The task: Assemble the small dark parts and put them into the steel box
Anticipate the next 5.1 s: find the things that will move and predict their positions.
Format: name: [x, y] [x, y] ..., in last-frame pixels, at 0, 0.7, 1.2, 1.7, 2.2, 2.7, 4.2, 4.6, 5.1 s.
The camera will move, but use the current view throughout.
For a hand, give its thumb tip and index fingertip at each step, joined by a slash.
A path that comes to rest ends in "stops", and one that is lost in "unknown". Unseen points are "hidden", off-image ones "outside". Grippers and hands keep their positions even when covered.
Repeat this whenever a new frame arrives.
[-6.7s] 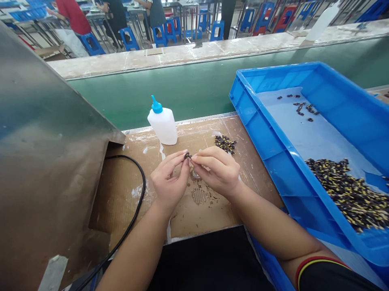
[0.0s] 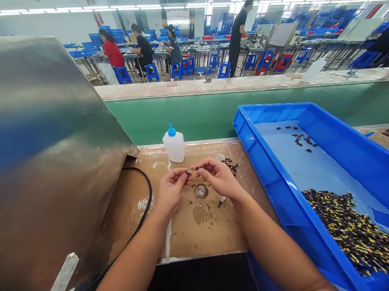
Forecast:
small dark oval shell: [188, 174] [187, 177] [184, 175] [180, 172] hidden hidden [182, 177] stops
small black and yellow part: [194, 168] [192, 175] [190, 180] [202, 187] [198, 189] [198, 191] [190, 180] [187, 181] [187, 181]
left hand: [189, 174]/[186, 171] [188, 178]/[185, 172] [186, 175]/[182, 172] [181, 172]/[176, 173] [187, 175]/[183, 176] [186, 176]/[184, 176] [180, 175]/[181, 177] [181, 177]/[180, 179] [182, 178]/[181, 181]
right hand: [196, 172]/[196, 169] [193, 179]/[194, 176] [192, 183]/[192, 182] [205, 186]/[204, 190] [203, 188]/[199, 193] [202, 191]/[198, 194] [195, 184]/[192, 178] [191, 186]/[186, 183] [191, 185]/[187, 183]

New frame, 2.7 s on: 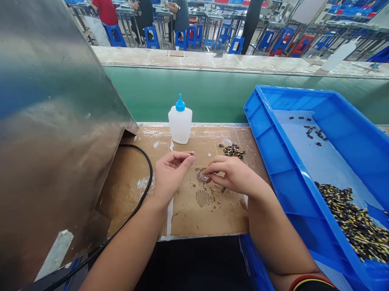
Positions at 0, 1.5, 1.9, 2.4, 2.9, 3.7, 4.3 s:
small dark oval shell: hidden [190, 157] [192, 158] [193, 159] [195, 160] [196, 159] [198, 156]
small black and yellow part: [204, 174] [201, 162] [197, 162] [197, 162] [198, 162] [201, 161] [204, 157]
left hand: [194, 157]/[191, 157] [189, 155]/[188, 158] [191, 158]/[187, 160] [192, 159]/[189, 162] [196, 159]/[191, 163] [195, 162]/[196, 162] [197, 166]/[199, 158]
right hand: [208, 174]/[203, 177] [206, 166]/[203, 160] [201, 168]/[198, 164] [201, 167]/[198, 164] [203, 167]/[199, 165] [204, 166]/[201, 165] [209, 161]/[206, 160]

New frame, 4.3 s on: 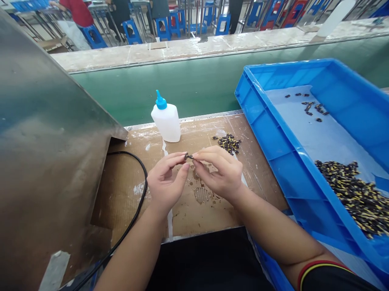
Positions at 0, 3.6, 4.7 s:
white glue bottle with blue nozzle: [166, 120] [166, 120] [223, 154]
right hand: [197, 160]/[193, 160] [292, 260]/[299, 268] [222, 165]/[227, 135]

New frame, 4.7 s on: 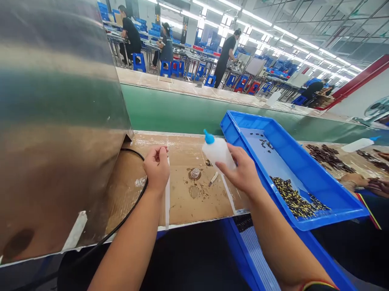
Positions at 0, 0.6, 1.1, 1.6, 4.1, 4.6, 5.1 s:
white glue bottle with blue nozzle: [218, 153] [221, 185] [222, 183] [222, 180] [182, 137] stops
right hand: [217, 161]/[221, 143] [225, 193]/[222, 175] [226, 191]/[222, 172] [226, 188]/[222, 170] unknown

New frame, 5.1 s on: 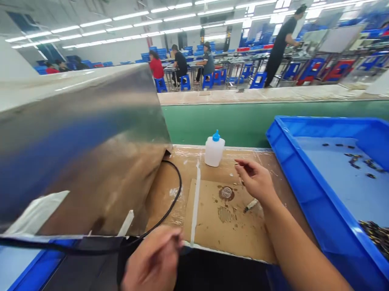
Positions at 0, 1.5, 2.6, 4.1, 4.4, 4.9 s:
small dark oval shell: hidden [218, 173] [212, 167] [214, 168] [216, 171] [219, 173]
small black and yellow part: [236, 163] [224, 174] [229, 189] [231, 178] [223, 178] [224, 177]
right hand: [237, 166]/[234, 163] [226, 174]/[225, 174] [234, 188]/[231, 191] [235, 179]/[233, 176] [225, 182]/[224, 178] [225, 182]/[225, 178]

